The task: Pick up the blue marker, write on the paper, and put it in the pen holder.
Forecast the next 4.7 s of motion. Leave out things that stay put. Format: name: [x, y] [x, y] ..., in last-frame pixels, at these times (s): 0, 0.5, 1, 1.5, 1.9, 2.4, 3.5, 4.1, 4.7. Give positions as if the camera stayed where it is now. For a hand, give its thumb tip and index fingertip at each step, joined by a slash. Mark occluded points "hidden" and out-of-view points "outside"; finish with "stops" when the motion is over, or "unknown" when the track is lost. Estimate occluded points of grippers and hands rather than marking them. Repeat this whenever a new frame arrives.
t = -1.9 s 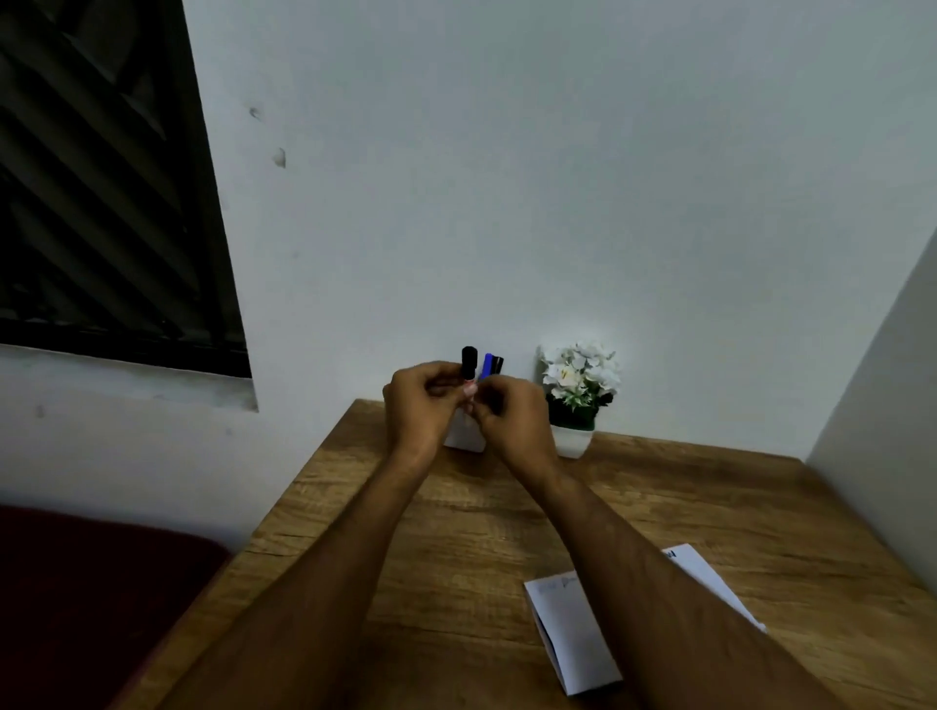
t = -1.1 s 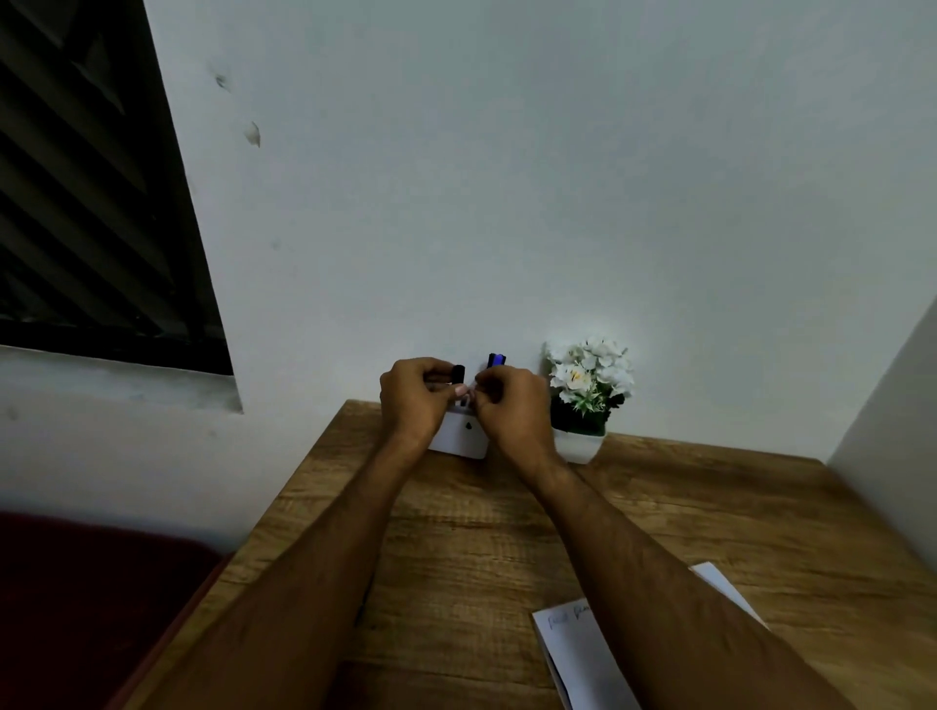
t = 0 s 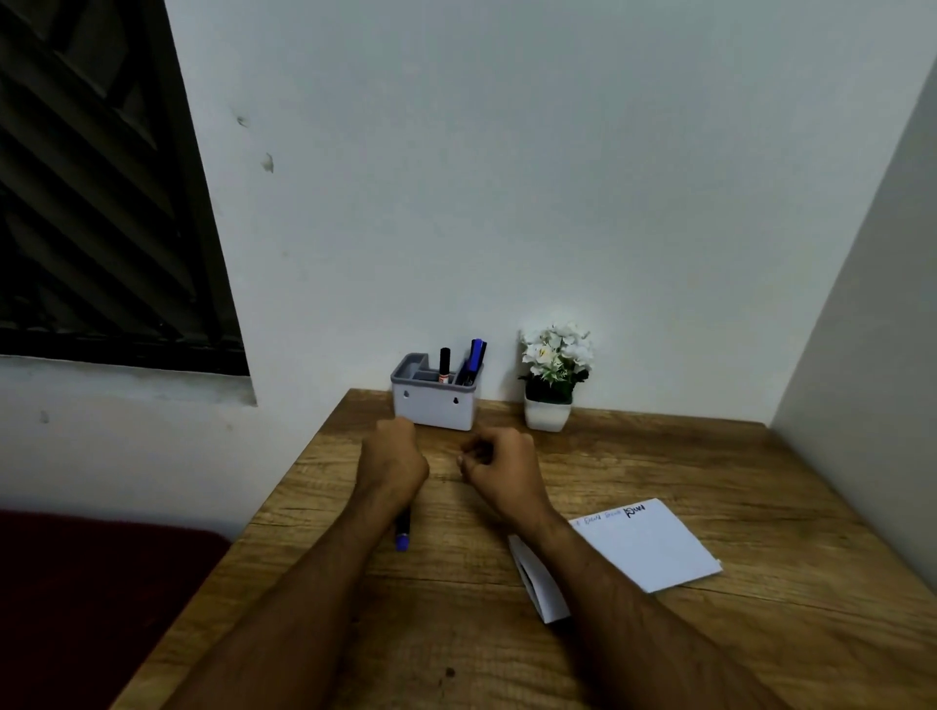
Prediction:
blue marker: [404, 509] [501, 465] [553, 483] [578, 478] [633, 464] [670, 434] [596, 495] [593, 506] [596, 503]
blue marker cap: hidden [487, 421] [464, 417] [505, 457] [504, 461] stops
folded white paper: [618, 558] [618, 558] [618, 558] [618, 558] [629, 560] [627, 551] [612, 529] stops
left hand: [406, 463]/[412, 454] [486, 423]/[484, 420] [465, 406]/[461, 404] [519, 462]/[501, 452] [568, 502]/[575, 494] [569, 521]/[584, 513] [563, 506]/[582, 485] stops
right hand: [463, 457]/[461, 446] [484, 445]/[487, 459] [539, 465]/[539, 490] [569, 454]/[569, 476] [634, 442]/[620, 427] [648, 462]/[639, 441] [573, 517]/[574, 526] [567, 531]/[579, 545] [570, 532]/[581, 546]

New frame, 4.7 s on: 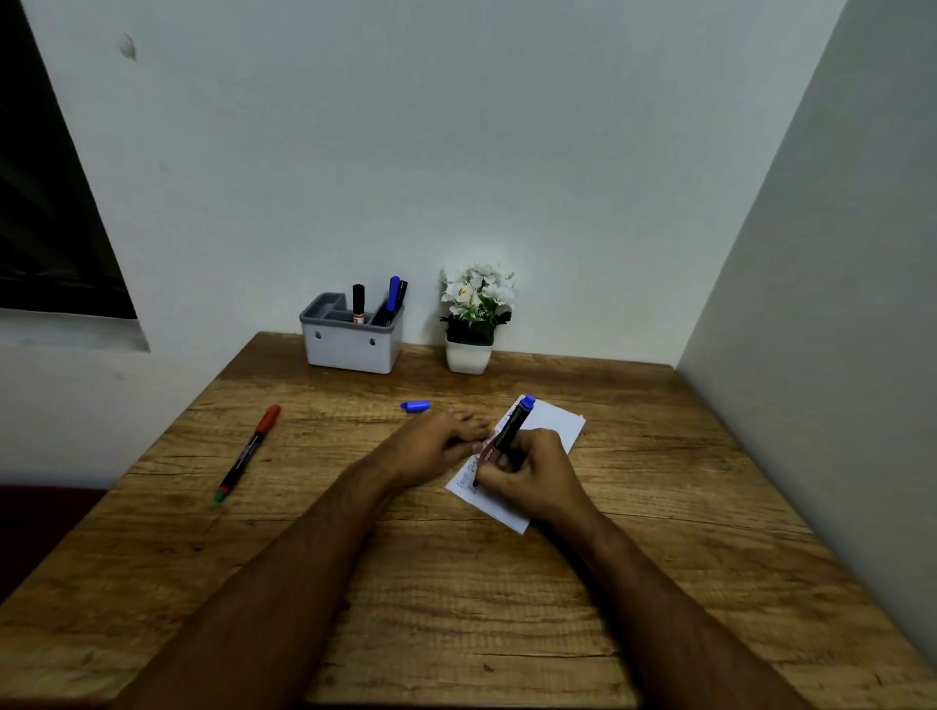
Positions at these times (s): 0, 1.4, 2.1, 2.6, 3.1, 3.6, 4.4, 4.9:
blue marker: [505, 438] [510, 429] [524, 406] [504, 392] [507, 393] [494, 392] [479, 378] [397, 364]
blue marker cap: [416, 405] [416, 405] hidden hidden [428, 386] [454, 388] [437, 368] [363, 327]
left hand: [478, 445]/[496, 426] [481, 445]/[495, 423] [472, 422]/[484, 405] [413, 407]/[421, 410] [437, 375]/[427, 379] [462, 383]/[459, 383] [439, 366]/[439, 363] [378, 335]/[357, 315]
right hand: [479, 467]/[489, 479] [484, 454]/[490, 463] [493, 419]/[495, 423] [473, 395]/[472, 398] [479, 385]/[467, 383] [472, 383]/[482, 388] [452, 360]/[461, 378] [392, 376]/[392, 355]

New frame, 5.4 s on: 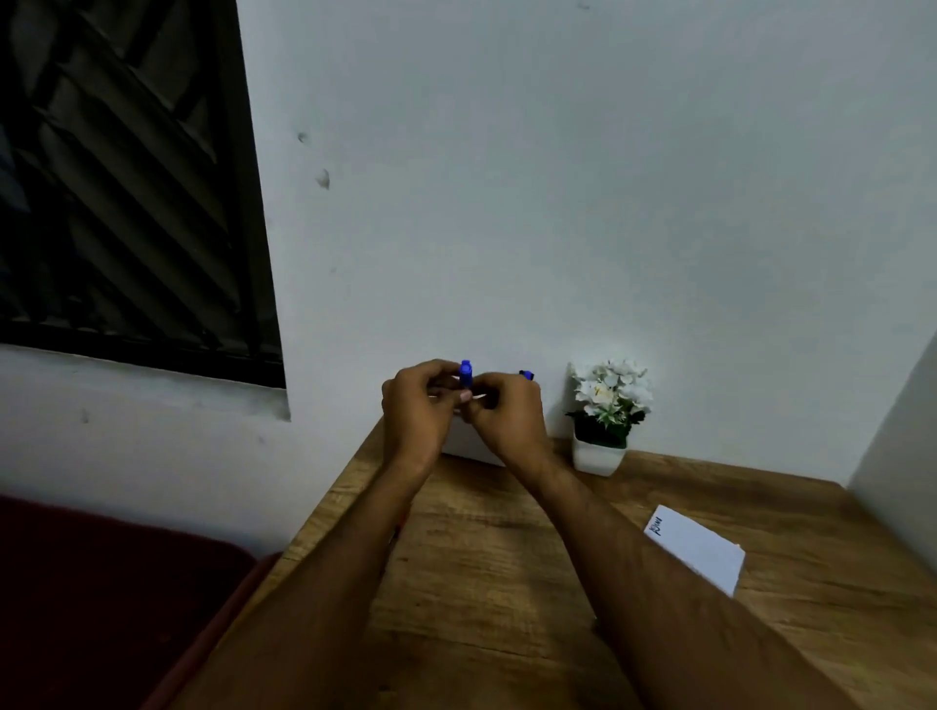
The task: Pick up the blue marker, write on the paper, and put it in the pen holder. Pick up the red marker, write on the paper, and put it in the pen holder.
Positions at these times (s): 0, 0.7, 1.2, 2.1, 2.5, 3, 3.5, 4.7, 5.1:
blue marker cap: [466, 373] [468, 383] [449, 388] stops
red marker: hidden hidden hidden [489, 522] [589, 512] [635, 526] [655, 535] [675, 504] [682, 533]
red marker cap: [404, 510] [404, 510] [431, 493] [480, 463] [557, 467] [597, 480] [554, 470] [565, 510] [565, 510]
folded white paper: [679, 571] [679, 571] [679, 571] [679, 571] [679, 571] [679, 571] [679, 571] [679, 571] [673, 603]
left hand: [466, 394]/[463, 372] [476, 397]/[466, 381] [452, 435]/[441, 418] [475, 465]/[484, 456] [552, 468]/[563, 461] [588, 473]/[601, 461] [555, 461]/[553, 454] [613, 594]/[632, 552] [597, 587]/[625, 550]
right hand: [467, 397]/[462, 392] [474, 400]/[478, 386] [479, 443]/[486, 415] [513, 478]/[510, 477] [564, 485]/[566, 498] [611, 488]/[607, 517] [627, 513]/[637, 531] [664, 524]/[658, 506] [651, 543]/[659, 560]

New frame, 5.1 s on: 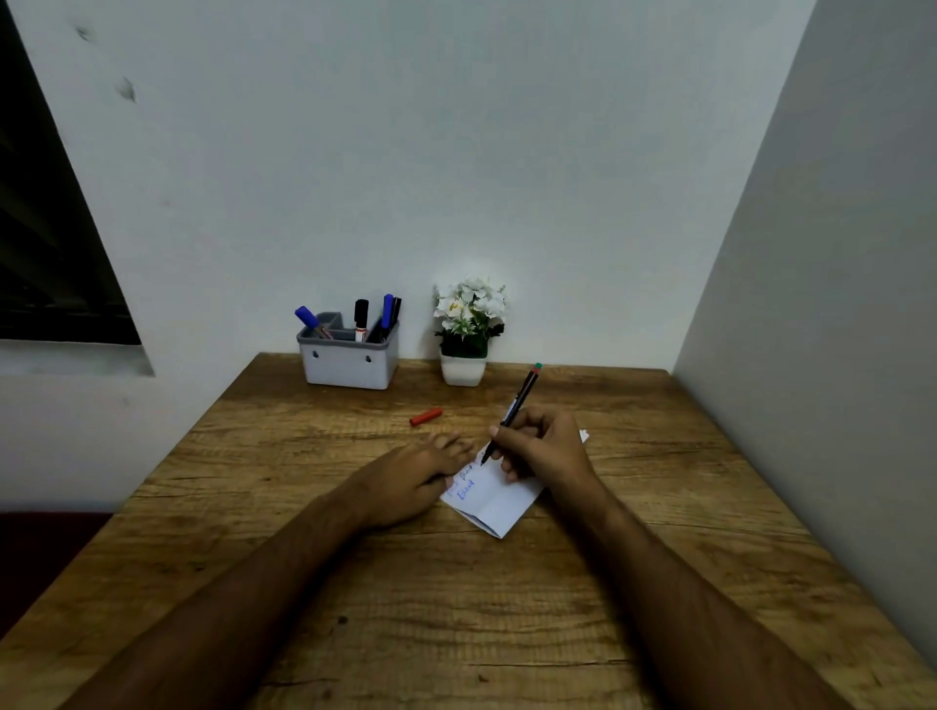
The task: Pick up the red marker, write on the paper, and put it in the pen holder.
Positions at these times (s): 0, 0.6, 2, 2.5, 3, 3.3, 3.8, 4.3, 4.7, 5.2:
red marker: [511, 414] [516, 440] [515, 435] [518, 433] [518, 431] [527, 428] [522, 415] [513, 388] [513, 392] [519, 408]
red marker cap: [426, 417] [426, 417] [426, 417] [426, 417] [426, 417] [426, 417] [426, 417] [435, 411] [442, 406] [452, 399]
left hand: [450, 474]/[477, 441] [450, 472]/[478, 442] [450, 474]/[476, 444] [451, 472]/[477, 442] [450, 472]/[476, 442] [453, 474]/[477, 444] [444, 447]/[465, 416] [434, 414]/[437, 421] [437, 397]/[442, 399] [453, 396]/[444, 391]
right hand: [492, 430]/[500, 443] [497, 461]/[485, 458] [490, 458]/[487, 462] [492, 455]/[489, 457] [491, 454]/[489, 458] [503, 449]/[498, 455] [496, 430]/[493, 438] [490, 402]/[489, 411] [488, 404]/[488, 407] [491, 400]/[480, 390]

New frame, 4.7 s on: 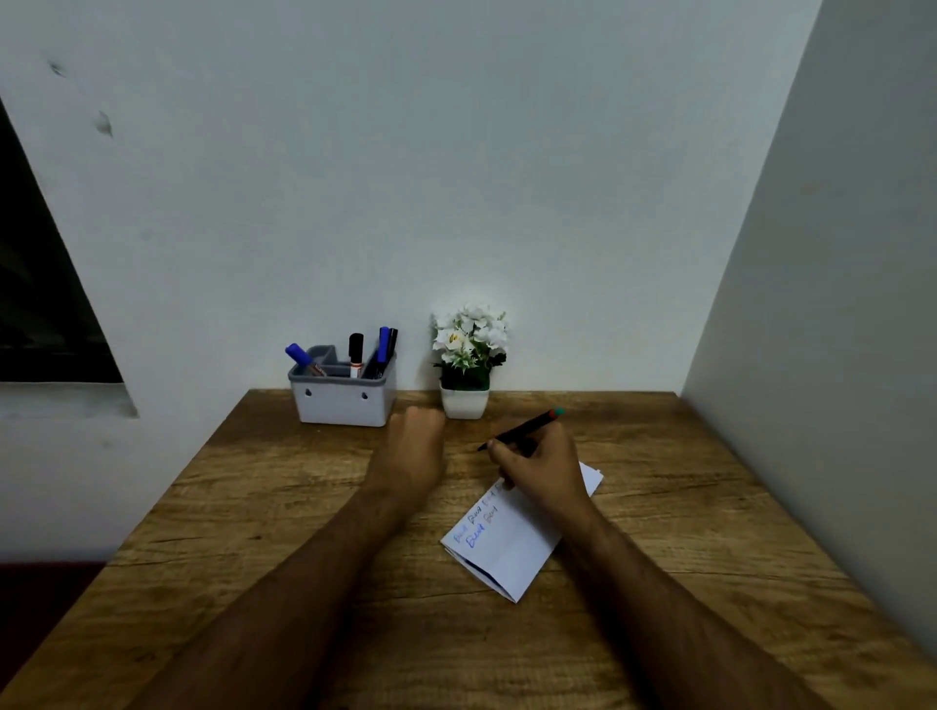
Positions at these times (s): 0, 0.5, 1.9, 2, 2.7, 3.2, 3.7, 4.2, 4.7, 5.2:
red marker: [520, 429] [529, 451] [424, 440] [399, 435] [327, 342] [333, 353] [342, 365] stops
red marker cap: [445, 446] [455, 440] [383, 413] [365, 397] [328, 310] [327, 326] [350, 342] stops
folded white paper: [520, 526] [520, 526] [520, 526] [520, 526] [520, 526] [520, 526] [520, 526] [520, 526] [525, 524] [502, 520]
left hand: [439, 436]/[445, 438] [456, 436]/[446, 430] [401, 421]/[380, 405] [381, 409]/[357, 391] [331, 328]/[324, 316] [334, 342]/[328, 338] [325, 355]/[335, 360] [344, 366]/[343, 363] [470, 480]/[446, 469] [481, 534]/[448, 478]
right hand: [494, 443]/[493, 446] [497, 442]/[485, 431] [431, 442]/[428, 428] [411, 444]/[408, 424] [340, 343]/[334, 344] [348, 353]/[344, 343] [357, 361]/[350, 349] [388, 376]/[382, 365] [506, 449]/[507, 465] [554, 480]/[558, 495]

